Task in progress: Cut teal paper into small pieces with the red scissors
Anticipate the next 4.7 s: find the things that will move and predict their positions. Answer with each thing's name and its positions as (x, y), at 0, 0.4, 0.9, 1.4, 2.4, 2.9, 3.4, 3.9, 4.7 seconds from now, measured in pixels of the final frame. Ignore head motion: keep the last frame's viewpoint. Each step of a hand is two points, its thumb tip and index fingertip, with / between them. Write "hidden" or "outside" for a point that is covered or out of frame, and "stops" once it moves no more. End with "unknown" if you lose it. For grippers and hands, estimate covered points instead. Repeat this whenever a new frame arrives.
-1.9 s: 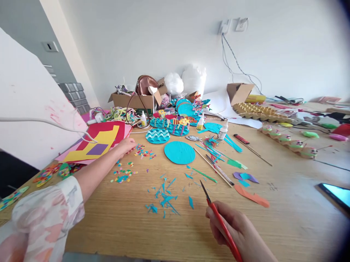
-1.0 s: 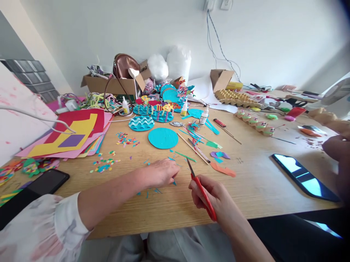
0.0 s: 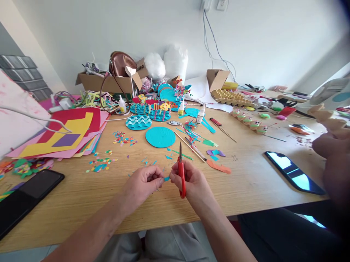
red-handled scissors: (182, 172) (172, 197) (170, 196) (175, 199) (186, 204) (188, 184) (180, 175) (176, 203) (179, 204)
small teal paper piece: (166, 178) (149, 168) (150, 169) (157, 172) (168, 177) (170, 177) (167, 179) (159, 172) (165, 173)
left hand: (165, 180)/(163, 183) (148, 169)/(146, 173) (152, 169)/(149, 173) (159, 172)/(156, 175) (168, 176)/(165, 179) (169, 177)/(166, 180) (169, 182)/(166, 186) (159, 174)/(158, 178) (166, 176)/(163, 181)
right hand: (168, 175)/(173, 171) (160, 195)/(171, 201) (156, 192)/(170, 204) (163, 192)/(175, 204) (176, 197)/(186, 212) (176, 188)/(180, 183) (170, 177)/(173, 175) (166, 195)/(175, 210) (169, 195)/(178, 210)

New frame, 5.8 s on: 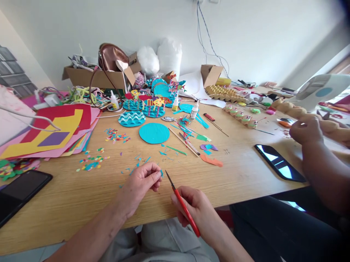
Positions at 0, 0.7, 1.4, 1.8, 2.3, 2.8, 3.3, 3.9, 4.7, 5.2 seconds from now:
red-handled scissors: (181, 202) (176, 174) (186, 174) (192, 176) (189, 177) (188, 178) (188, 178) (163, 164) (155, 165) (156, 166)
small teal paper piece: (161, 173) (149, 171) hidden hidden hidden hidden hidden hidden hidden hidden
tiny teal paper snippet: hidden (155, 166) (155, 166) hidden hidden hidden hidden (154, 163) (147, 170) (147, 170)
left hand: (164, 173)/(162, 177) (149, 174)/(147, 176) (145, 165)/(148, 168) (153, 163)/(156, 167) (151, 164)/(155, 167) (151, 163)/(155, 166) (151, 160)/(154, 165) (154, 167)/(156, 166) (148, 171)/(147, 172) (145, 171)/(146, 173)
right hand: (170, 194)/(180, 210) (172, 176)/(171, 177) (183, 177)/(182, 179) (188, 180)/(186, 182) (185, 180)/(184, 183) (185, 182)/(183, 184) (182, 181)/(183, 183) (157, 167)/(158, 166) (147, 169)/(149, 166) (143, 172)/(149, 167)

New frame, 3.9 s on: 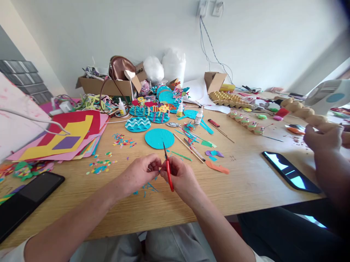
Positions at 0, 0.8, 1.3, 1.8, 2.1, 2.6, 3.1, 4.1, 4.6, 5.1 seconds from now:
red-handled scissors: (168, 169) (162, 170) (163, 171) (163, 171) (162, 169) (160, 169) (170, 189) (166, 192) (165, 191) (165, 188)
tiny teal paper snippet: (160, 168) (154, 175) (153, 175) (151, 175) (149, 173) (147, 171) (144, 171) (146, 173) (144, 173) (127, 155)
left hand: (160, 172)/(162, 171) (154, 175)/(153, 177) (152, 175)/(153, 177) (152, 174)/(149, 181) (148, 172)/(147, 179) (147, 170)/(147, 179) (143, 171)/(142, 177) (145, 174)/(145, 178) (144, 174)/(144, 178) (127, 158)/(126, 157)
right hand: (163, 172)/(164, 171) (154, 174)/(156, 171) (149, 176)/(156, 171) (151, 176)/(156, 171) (154, 176)/(155, 171) (150, 174)/(153, 170) (159, 184)/(170, 192) (159, 190)/(170, 199) (160, 189)/(171, 196) (159, 184)/(169, 194)

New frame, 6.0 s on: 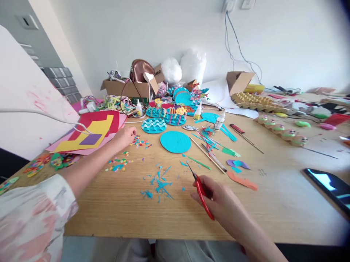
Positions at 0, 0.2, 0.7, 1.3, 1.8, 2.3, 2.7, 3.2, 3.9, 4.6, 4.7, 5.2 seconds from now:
red-handled scissors: (200, 189) (208, 187) (218, 197) (216, 203) (222, 199) (216, 194) (217, 191) (225, 183) (217, 168) (182, 156) (179, 156) (178, 178)
tiny teal paper offcut: (183, 189) (183, 189) (183, 189) (171, 168) (162, 153) (140, 137) hidden hidden hidden hidden hidden hidden
small teal paper scrap: (184, 155) (184, 155) (184, 155) (184, 155) (184, 155) (184, 155) (184, 155) (184, 156) (187, 153) (173, 160) (171, 160) (162, 148)
left hand: (141, 136)/(140, 134) (165, 167)/(168, 170) (182, 191)/(184, 192) (182, 187)/(184, 194) (158, 155)/(159, 159) (139, 138)/(140, 139) (140, 134)/(140, 133) (182, 156)/(184, 158) (186, 154)/(186, 155) (173, 162)/(174, 167) (170, 162)/(169, 169) (163, 150)/(162, 157)
right hand: (194, 192)/(199, 196) (202, 190)/(201, 189) (210, 195)/(208, 196) (216, 204)/(215, 210) (222, 194)/(222, 203) (215, 191)/(217, 200) (217, 188)/(218, 198) (222, 179)/(224, 189) (207, 169)/(209, 170) (175, 159)/(176, 157) (174, 158)/(174, 157) (169, 171)/(176, 184)

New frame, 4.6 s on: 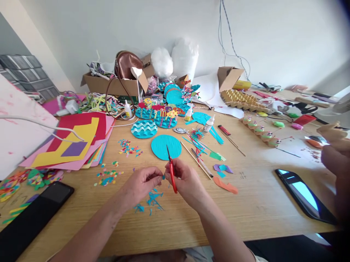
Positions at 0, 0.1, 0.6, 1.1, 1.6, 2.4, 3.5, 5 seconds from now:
red-handled scissors: (172, 171) (169, 170) (165, 194) (164, 194) (163, 195) (167, 184) (167, 168) (187, 193)
small teal paper scrap: (164, 177) (161, 177) (153, 167) (154, 169) (155, 170) (150, 176) (157, 172) (145, 173)
left hand: (163, 179)/(164, 182) (161, 179)/(159, 185) (152, 169)/(152, 176) (154, 170)/(153, 177) (155, 172)/(154, 179) (151, 178)/(149, 182) (156, 175)/(157, 179) (145, 175)/(145, 180)
right hand: (166, 174)/(166, 172) (164, 173)/(164, 172) (159, 190)/(166, 202) (159, 189)/(166, 202) (159, 191)/(168, 203) (157, 189)/(164, 192) (158, 170)/(164, 168) (190, 193)/(188, 198)

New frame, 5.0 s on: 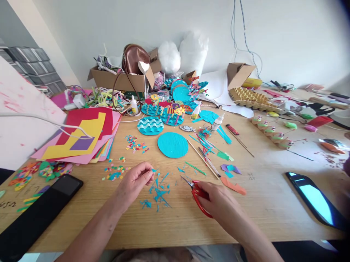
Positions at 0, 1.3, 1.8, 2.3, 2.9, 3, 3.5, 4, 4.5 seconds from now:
red-handled scissors: (198, 193) (214, 202) (214, 201) (218, 202) (224, 203) stops
left hand: (154, 172)/(153, 178) (133, 141)/(133, 137) (136, 149)/(140, 149) (131, 217)/(142, 201) (144, 215)/(155, 196) (142, 213)/(153, 194) (146, 214)/(156, 194) (126, 180)/(142, 167) (129, 167)/(143, 158)
right hand: (198, 192)/(195, 197) (214, 197)/(215, 207) (218, 201)/(215, 203) unknown

